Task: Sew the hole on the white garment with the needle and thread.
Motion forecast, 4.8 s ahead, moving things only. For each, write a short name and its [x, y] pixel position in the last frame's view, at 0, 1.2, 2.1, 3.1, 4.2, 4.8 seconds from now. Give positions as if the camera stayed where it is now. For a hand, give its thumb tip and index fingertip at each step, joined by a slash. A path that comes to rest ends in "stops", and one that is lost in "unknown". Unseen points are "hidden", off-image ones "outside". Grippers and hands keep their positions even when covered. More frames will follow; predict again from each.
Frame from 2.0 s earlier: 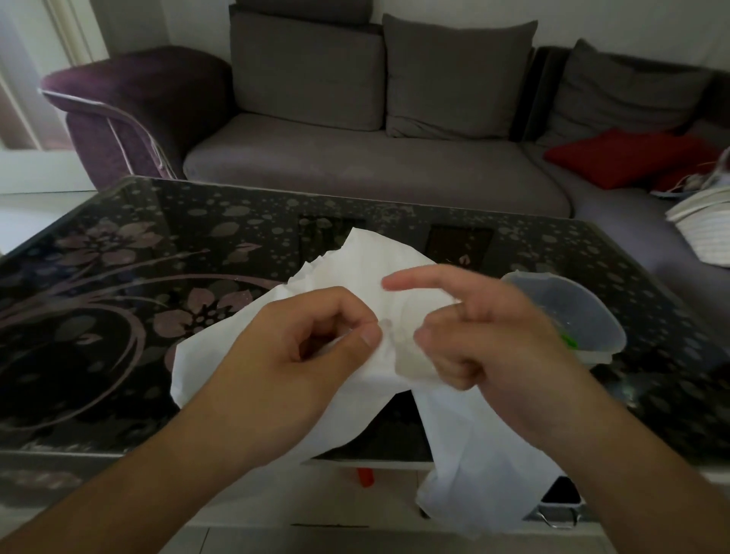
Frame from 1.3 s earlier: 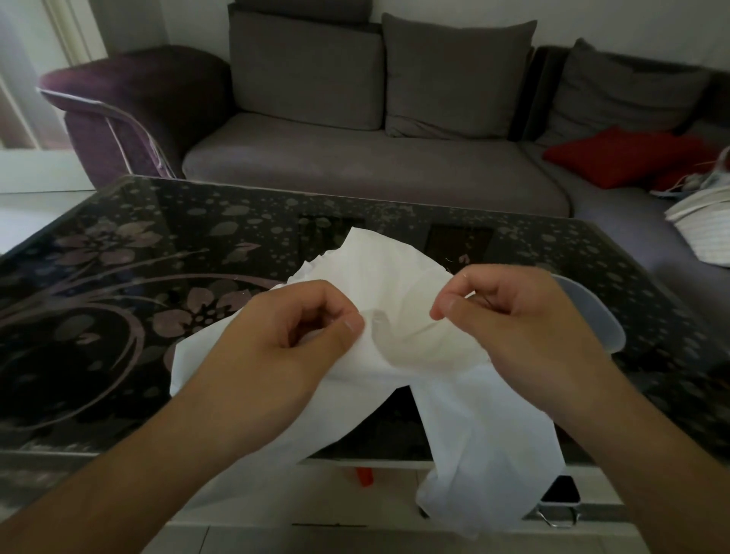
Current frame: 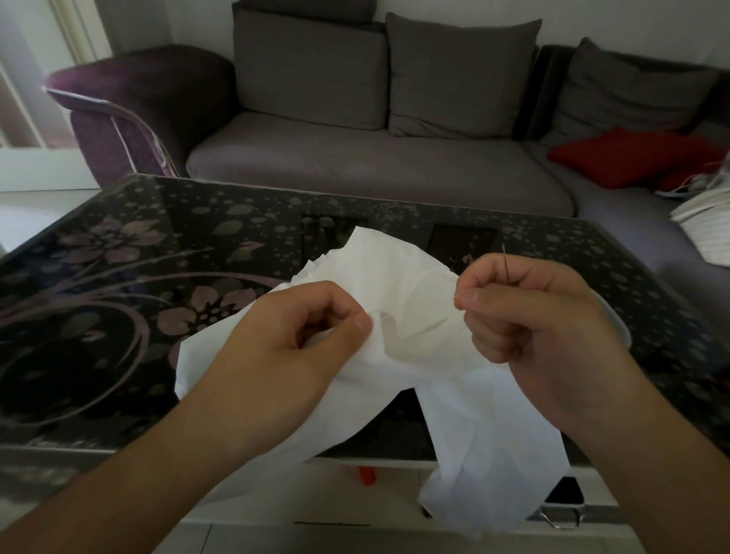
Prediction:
white garment: [383, 346] [386, 347] [389, 350] [393, 355] stops
sewing needle with thread: [505, 270] [412, 313] [422, 337] [415, 342] [405, 349] [414, 346]
left hand: [364, 319]/[371, 339] [374, 325]/[387, 346] [387, 345]/[384, 361] [394, 343]/[400, 362] [393, 356]/[392, 377] [390, 344]/[393, 363]
right hand: [461, 302]/[455, 313] [421, 325]/[415, 345] [432, 343]/[425, 361] [412, 348]/[414, 365] [409, 341]/[415, 363] [418, 355]/[425, 370]

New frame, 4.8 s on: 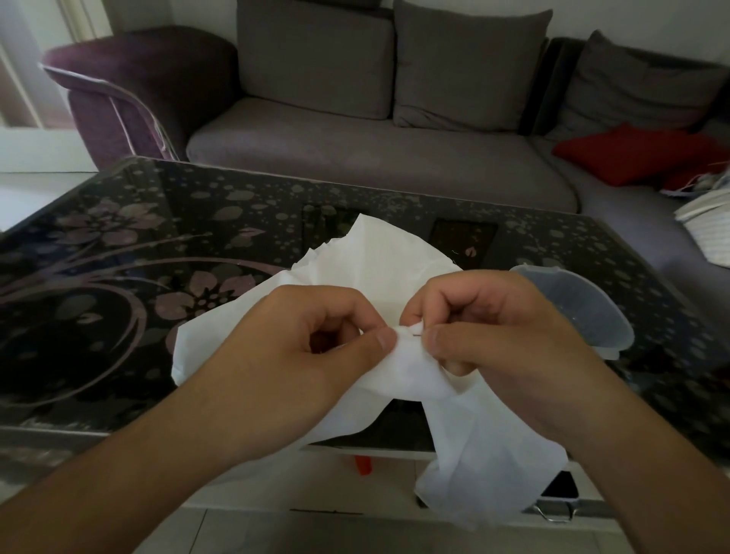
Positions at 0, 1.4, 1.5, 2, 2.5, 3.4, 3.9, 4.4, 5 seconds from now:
white garment: [398, 347] [400, 365] [399, 367] [390, 355] [396, 351] [395, 354] [393, 357] [397, 364] [385, 354]
sewing needle with thread: [419, 335] [414, 352] [413, 353] [401, 330] [410, 333] [409, 337] [408, 340] [411, 353] [397, 336]
left hand: [394, 331]/[396, 352] [402, 344]/[404, 370] [403, 346]/[405, 369] [393, 333]/[400, 355] [397, 334]/[413, 344] [395, 338]/[407, 362] [397, 341]/[404, 368] [406, 345]/[415, 373] [383, 338]/[392, 357]
right hand: [422, 344]/[429, 359] [418, 365]/[419, 369] [417, 369]/[419, 371] [420, 342]/[409, 348] [425, 338]/[417, 340] [421, 335]/[409, 342] [420, 338]/[409, 345] [413, 347]/[403, 350] [402, 352]/[395, 324]

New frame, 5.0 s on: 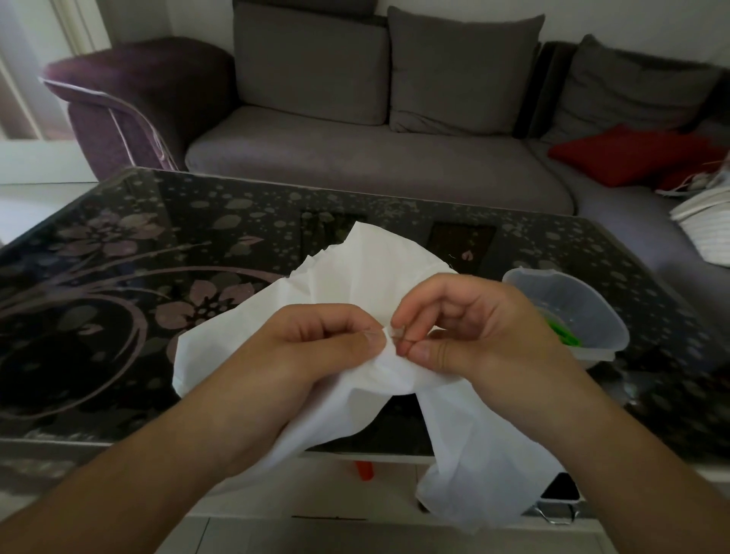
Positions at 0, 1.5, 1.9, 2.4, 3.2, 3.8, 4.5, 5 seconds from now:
white garment: [386, 356] [394, 351] [391, 347] [389, 341] [393, 348] stops
sewing needle with thread: [397, 338] hidden [459, 256] hidden hidden hidden hidden hidden
left hand: [384, 341]/[392, 359] [391, 336]/[398, 359] [381, 328]/[391, 350] [373, 320]/[382, 341] [394, 325]/[403, 341] [396, 327]/[408, 341] [396, 331]/[408, 342] [393, 334]/[403, 347]
right hand: [402, 353]/[395, 326] [430, 291]/[422, 290] [455, 273]/[441, 282] [428, 293]/[432, 302] [453, 280]/[451, 243] [457, 267]/[451, 279] [447, 274]/[444, 288] [412, 315]/[420, 335]

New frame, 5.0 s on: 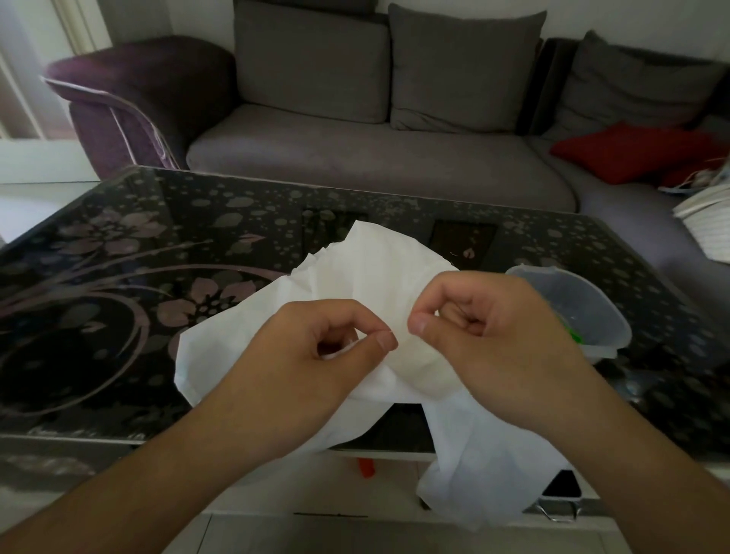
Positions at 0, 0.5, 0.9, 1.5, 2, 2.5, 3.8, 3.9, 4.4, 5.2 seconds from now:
white garment: [389, 353] [389, 354] [389, 353] [389, 354] [387, 356] [388, 352] [375, 336] [376, 336] [386, 349] [378, 349]
sewing needle with thread: hidden hidden hidden hidden hidden hidden [507, 238] [517, 228] [409, 292] [409, 290]
left hand: [390, 334]/[399, 347] [392, 334]/[402, 344] [391, 332]/[401, 347] [392, 336]/[401, 348] [387, 332]/[398, 346] [390, 332]/[376, 314] [347, 307]/[370, 304] [349, 306]/[372, 303] [386, 331]/[408, 327] [373, 329]/[383, 340]
right hand: [409, 315]/[416, 335] [401, 324]/[405, 338] [461, 279]/[459, 285] [425, 303]/[427, 318] [388, 335]/[381, 333] [416, 308]/[413, 327] [501, 242]/[457, 245] [508, 242]/[468, 245] [387, 307]/[377, 315] [364, 327]/[365, 328]

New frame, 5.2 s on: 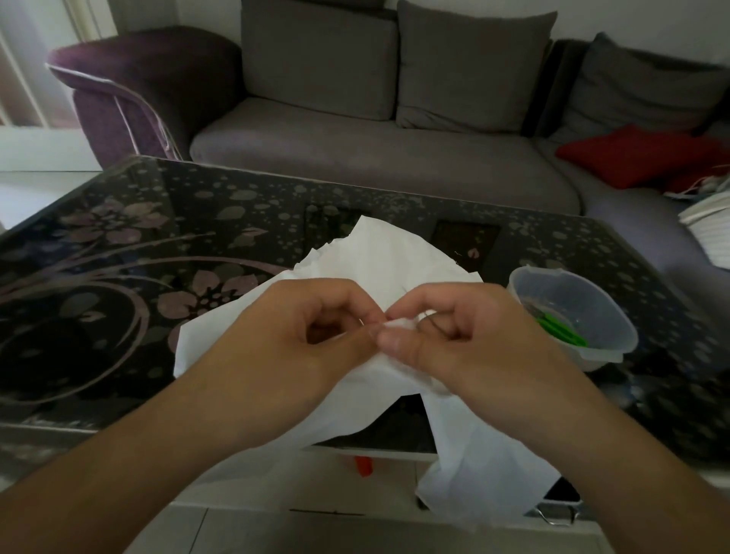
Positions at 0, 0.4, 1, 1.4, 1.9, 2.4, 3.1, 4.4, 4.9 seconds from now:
sewing needle with thread: [423, 289] [423, 288] [416, 331] [416, 325] [417, 329] [411, 327] [411, 322] [403, 321] [409, 309]
left hand: [386, 327]/[396, 339] [387, 326]/[394, 341] [389, 324]/[395, 337] [388, 327]/[398, 341] [389, 327]/[396, 340] [390, 326]/[397, 341] [384, 320]/[391, 338] [393, 323]/[400, 338] [384, 310]/[394, 327]
right hand: [378, 325]/[378, 326] [415, 305]/[415, 332] [416, 326]/[422, 349] [420, 317]/[415, 338] [421, 323]/[416, 344] [415, 320]/[415, 341] [416, 319]/[419, 339] [405, 326]/[425, 355] [414, 299]/[404, 318]

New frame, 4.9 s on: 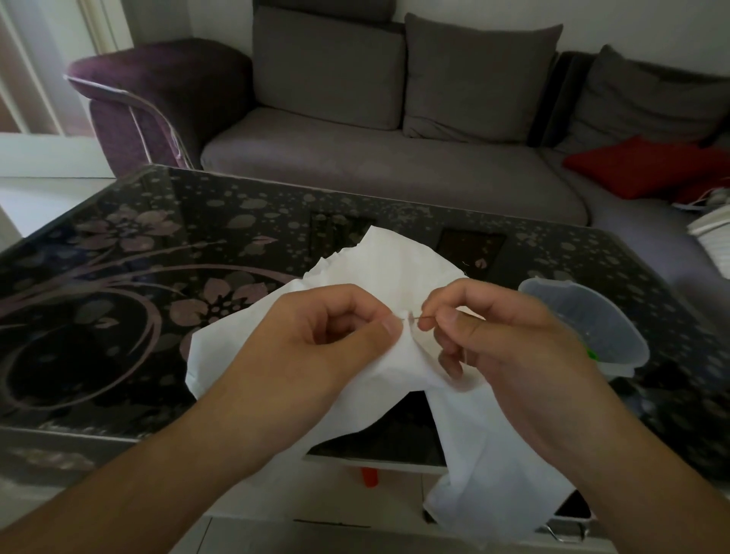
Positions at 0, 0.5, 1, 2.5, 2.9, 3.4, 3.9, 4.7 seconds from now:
white garment: [399, 346] [407, 344] [404, 345] [403, 356] [405, 357] [414, 363] stops
left hand: [396, 319]/[405, 336] [400, 319]/[415, 332] [399, 322]/[412, 336] [397, 341]/[398, 356] [402, 335]/[410, 329] [420, 345]/[434, 352] [416, 345]/[423, 350] [414, 345]/[423, 352]
right hand: [424, 308]/[415, 327] [441, 316]/[423, 314] [424, 316]/[415, 286] [411, 342]/[425, 346] [451, 302]/[458, 319] [485, 278]/[484, 276] [433, 326]/[439, 345] [441, 317]/[445, 337]

